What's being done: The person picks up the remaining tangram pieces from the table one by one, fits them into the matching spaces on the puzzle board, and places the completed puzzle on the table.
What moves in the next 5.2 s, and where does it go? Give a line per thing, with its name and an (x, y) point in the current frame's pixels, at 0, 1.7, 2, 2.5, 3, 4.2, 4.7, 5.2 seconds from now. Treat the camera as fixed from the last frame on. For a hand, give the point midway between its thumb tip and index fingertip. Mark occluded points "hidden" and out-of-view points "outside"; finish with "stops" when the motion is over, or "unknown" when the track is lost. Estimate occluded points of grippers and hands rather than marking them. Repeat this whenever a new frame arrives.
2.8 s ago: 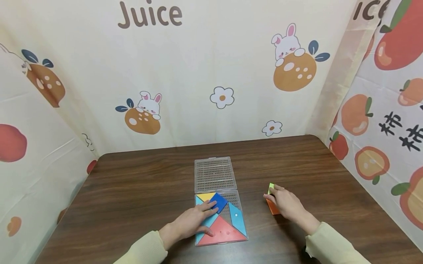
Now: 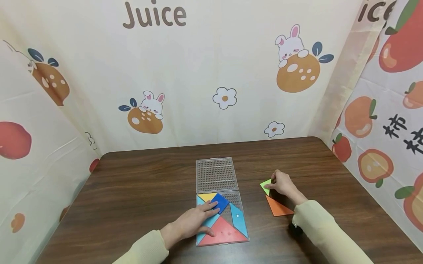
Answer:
small lime green tangram triangle: (266, 186) (257, 190) (250, 193) (241, 201) (232, 208) (227, 213) stops
right hand: (270, 185) (260, 185) (254, 189) (243, 196) (234, 202) (229, 208) stops

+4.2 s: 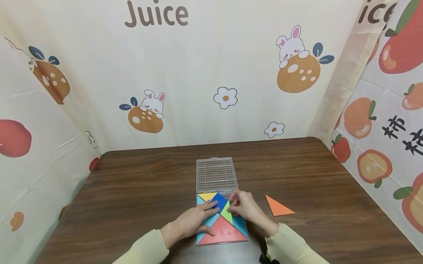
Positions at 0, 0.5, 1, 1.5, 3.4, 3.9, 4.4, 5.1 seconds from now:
orange tangram triangle: (278, 208) (278, 208) (278, 208) (278, 208) (273, 206) (267, 208) stops
left hand: (219, 223) (219, 223) (220, 225) (227, 227) stops
right hand: (229, 207) (230, 209) (230, 208) (238, 206) (274, 211) (268, 210) (274, 208) (271, 207)

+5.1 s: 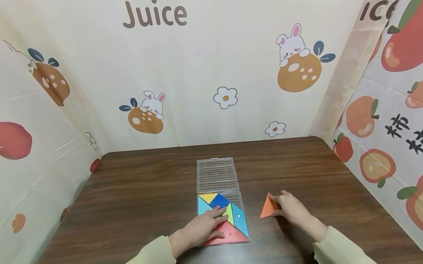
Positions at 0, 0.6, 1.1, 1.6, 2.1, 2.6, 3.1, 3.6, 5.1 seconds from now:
right hand: (272, 207) (270, 207) (269, 211) (266, 206) (264, 207) (262, 205) (263, 206) (266, 201) (271, 202)

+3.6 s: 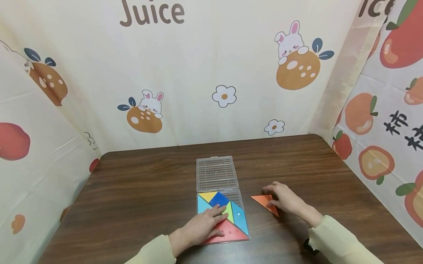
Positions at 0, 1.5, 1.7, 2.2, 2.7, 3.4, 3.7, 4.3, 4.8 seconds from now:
orange tangram triangle: (267, 202) (268, 202) (268, 202) (266, 201) (261, 199) (247, 195) (242, 195) (234, 194) (233, 194)
right hand: (266, 199) (271, 200) (271, 200) (271, 197) (266, 193) (252, 190) (246, 189) (240, 188) (238, 190)

